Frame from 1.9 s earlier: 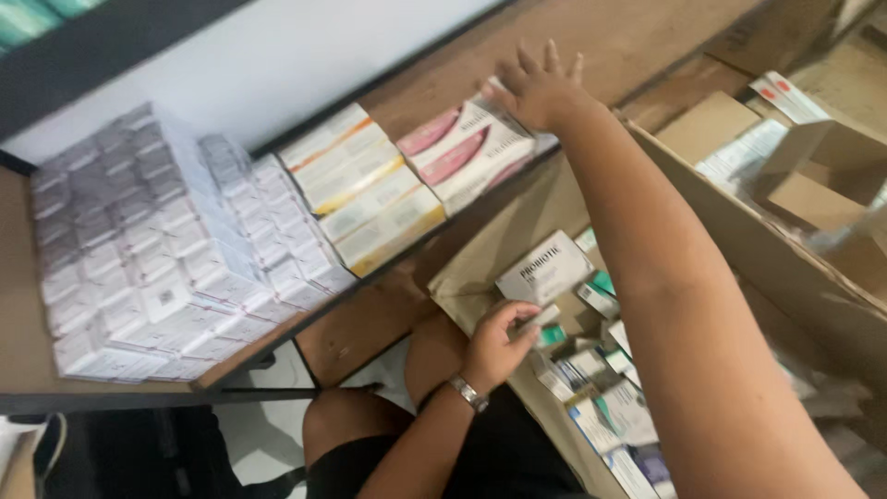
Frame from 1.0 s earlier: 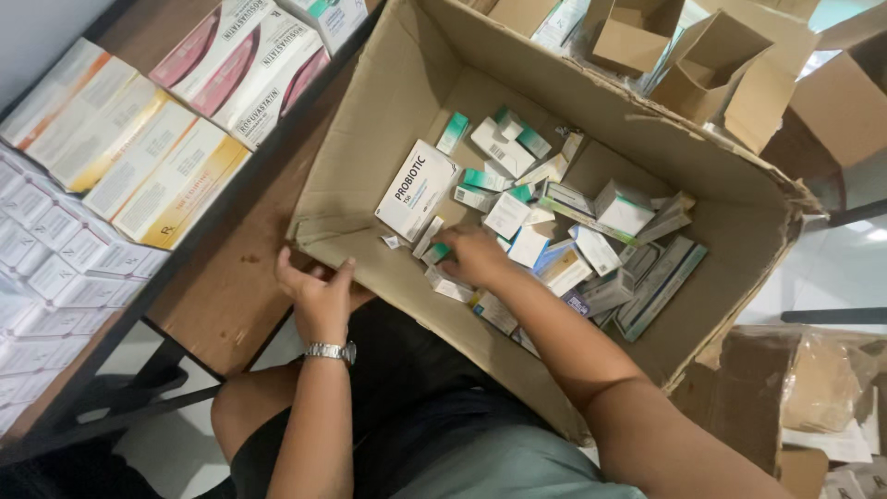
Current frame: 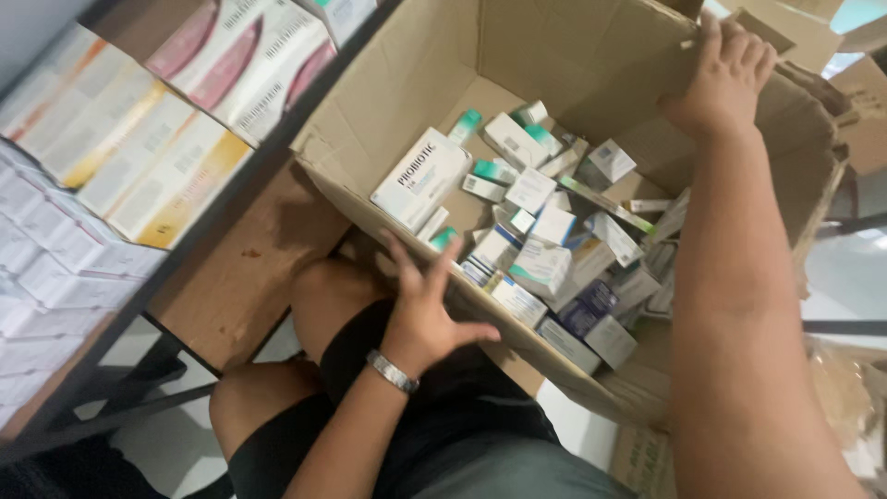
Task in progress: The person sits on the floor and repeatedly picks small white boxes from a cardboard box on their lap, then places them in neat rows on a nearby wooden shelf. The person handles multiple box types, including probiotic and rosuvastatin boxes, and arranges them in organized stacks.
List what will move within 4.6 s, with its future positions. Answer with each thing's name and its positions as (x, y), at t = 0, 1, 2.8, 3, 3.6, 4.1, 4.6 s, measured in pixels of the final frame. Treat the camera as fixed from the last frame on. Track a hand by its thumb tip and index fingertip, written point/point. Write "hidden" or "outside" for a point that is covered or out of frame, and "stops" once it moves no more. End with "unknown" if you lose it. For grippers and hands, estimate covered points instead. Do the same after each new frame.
large open cardboard box: (568, 208) (569, 202) (572, 187) (575, 187) (588, 177) (573, 186) (564, 193)
left hand: (495, 332)/(445, 235) (490, 306)/(466, 238) (502, 321)/(496, 272) (506, 325)/(496, 269) (497, 289)/(491, 241) (470, 293)/(471, 266) (461, 286)/(458, 233)

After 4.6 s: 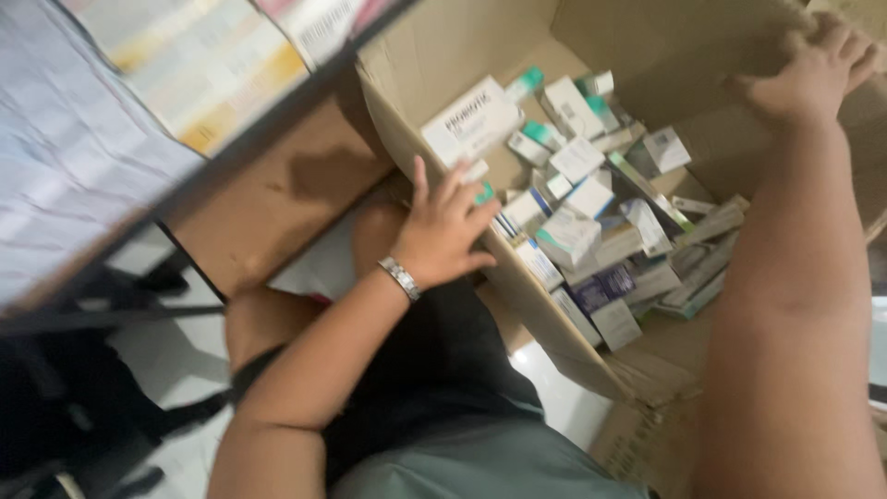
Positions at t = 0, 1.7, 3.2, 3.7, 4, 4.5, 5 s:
large open cardboard box: (610, 180) (612, 200) (618, 187) (609, 189) (601, 193) (600, 200) (600, 200)
small white and teal medicine box: (577, 159) (577, 159) outside outside hidden hidden hidden
small white and teal medicine box: (568, 237) (568, 237) (568, 237) (568, 237) (568, 237) (568, 237) (587, 244)
small white and blue medicine box: (589, 198) (589, 198) (589, 198) (589, 198) (589, 198) (590, 213) (579, 171)
left hand: (490, 262)/(496, 208) (512, 291)/(485, 267) (517, 279)/(505, 265) (519, 277)/(503, 262) (518, 266)/(511, 250) (556, 213)/(553, 196) (545, 195)/(539, 182)
right hand: (729, 84)/(787, 38) (701, 106)/(751, 48) outside outside unknown

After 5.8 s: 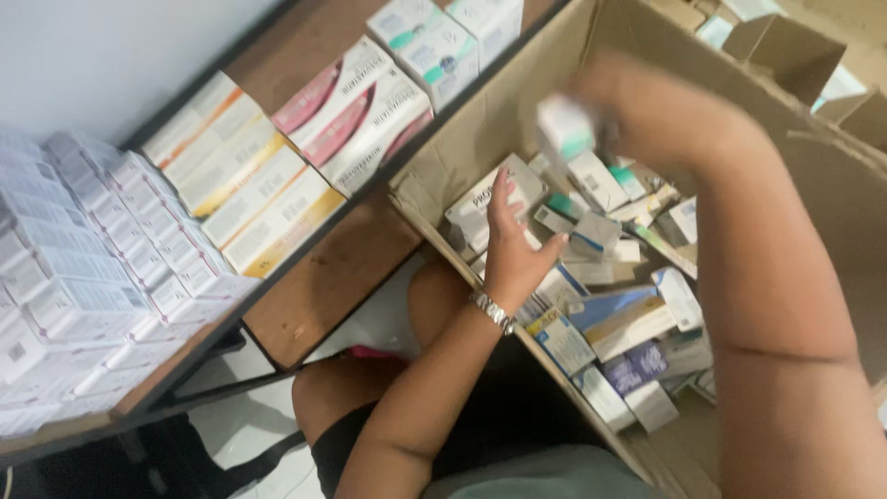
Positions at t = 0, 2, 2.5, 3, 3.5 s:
small white and teal medicine box: (491, 19) outside (390, 9) hidden hidden
small white and teal medicine box: (565, 128) (432, 35) (432, 35) hidden hidden
small white and blue medicine box: (596, 236) (596, 236) (596, 236) (596, 236) (578, 212)
left hand: (565, 239)/(500, 171) (551, 244)/(514, 190) (551, 242)/(513, 193) (491, 222)/(428, 205) (488, 230)/(426, 207)
right hand: (609, 142)/(563, 106) outside unknown

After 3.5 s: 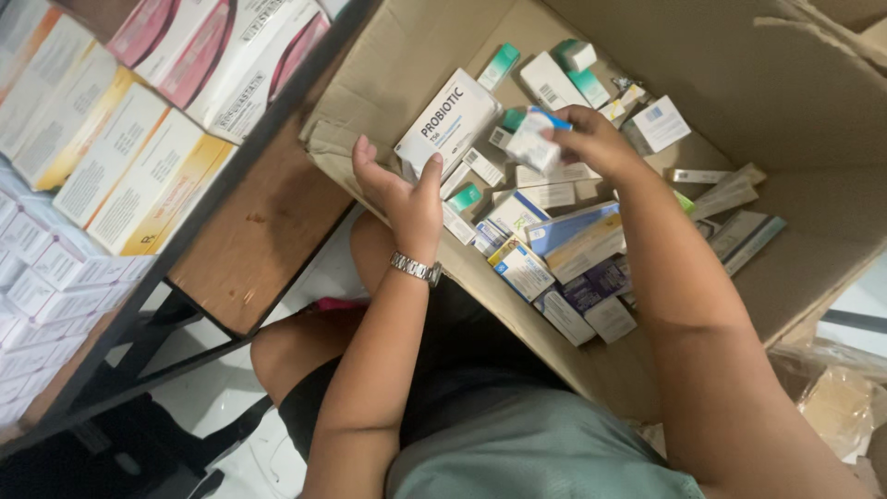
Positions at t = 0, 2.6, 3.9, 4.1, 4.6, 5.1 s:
small white and blue medicine box: (536, 140) (412, 148) (430, 160) (429, 163) (443, 176) (440, 172)
left hand: (439, 163)/(369, 140) (443, 165)/(380, 145) (452, 171)/(393, 145) (451, 172)/(393, 145) (462, 184)/(412, 149) (463, 182)/(414, 147)
right hand: (547, 142)/(547, 126) outside (479, 186)/(484, 167) (477, 189)/(486, 174) (537, 212)/(539, 188) (573, 269)/(585, 226)

